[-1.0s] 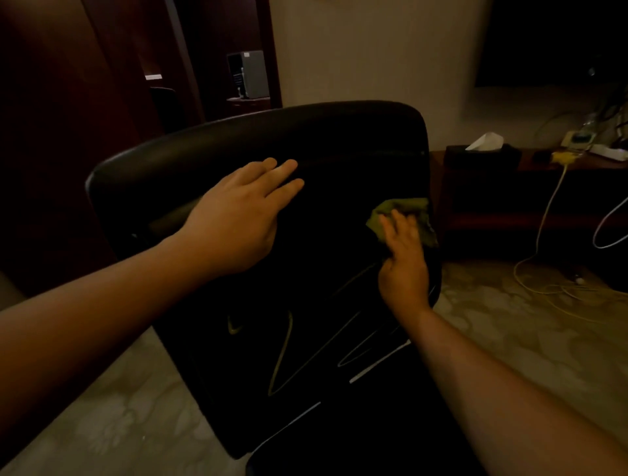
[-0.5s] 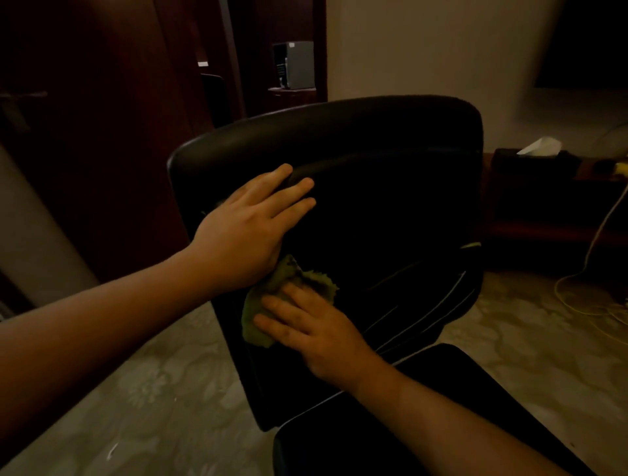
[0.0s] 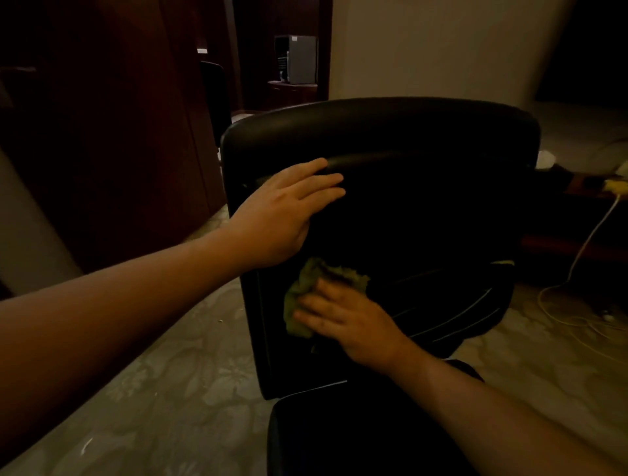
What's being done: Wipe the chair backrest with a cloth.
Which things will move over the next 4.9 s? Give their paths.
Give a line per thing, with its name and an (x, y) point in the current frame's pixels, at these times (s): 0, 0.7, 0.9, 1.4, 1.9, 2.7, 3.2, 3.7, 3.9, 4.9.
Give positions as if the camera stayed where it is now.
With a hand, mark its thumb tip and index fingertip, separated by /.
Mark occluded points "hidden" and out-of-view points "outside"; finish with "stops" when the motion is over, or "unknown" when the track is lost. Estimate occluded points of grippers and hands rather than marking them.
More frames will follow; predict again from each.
green cloth: (322, 292) (364, 326) (373, 259) (433, 254) (464, 271) (521, 253) (493, 284) (389, 339) (471, 300) (496, 329)
black leather office chair: (378, 275) (410, 270) (411, 264) (413, 264) (406, 266) (401, 269) (401, 268) (402, 265) (406, 265) (409, 268)
left hand: (316, 214)/(338, 188) (339, 241)/(349, 206) (339, 246)/(354, 211) (346, 247)/(356, 214) (381, 269)/(392, 233) (417, 291)/(435, 252) (418, 293)/(437, 253) (417, 293)/(440, 255) (420, 295)/(445, 256) (427, 301)/(455, 266)
right hand: (327, 318)/(299, 306) (369, 347)/(344, 336) (368, 283)/(349, 266) (431, 277)/(411, 257) (462, 293)/(442, 271) (509, 274)/(500, 253) (493, 313)/(479, 281) (381, 353)/(366, 329) (457, 322)/(455, 293) (464, 340)/(498, 317)

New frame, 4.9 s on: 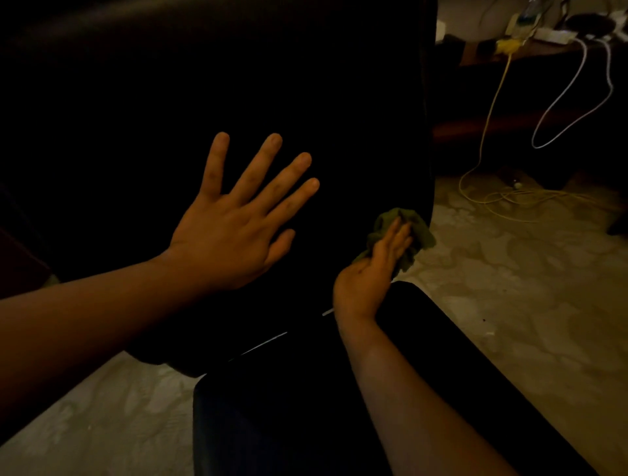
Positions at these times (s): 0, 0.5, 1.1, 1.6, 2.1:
green cloth: (400, 237) (398, 237) (396, 237) (224, 17) (333, 328)
black leather office chair: (260, 196) (255, 196) (225, 205) (206, 218) (250, 194)
left hand: (300, 234)/(318, 174) (295, 235)/(313, 174) (223, 258)/(248, 197) (175, 291)/(186, 229) (196, 275)/(199, 222)

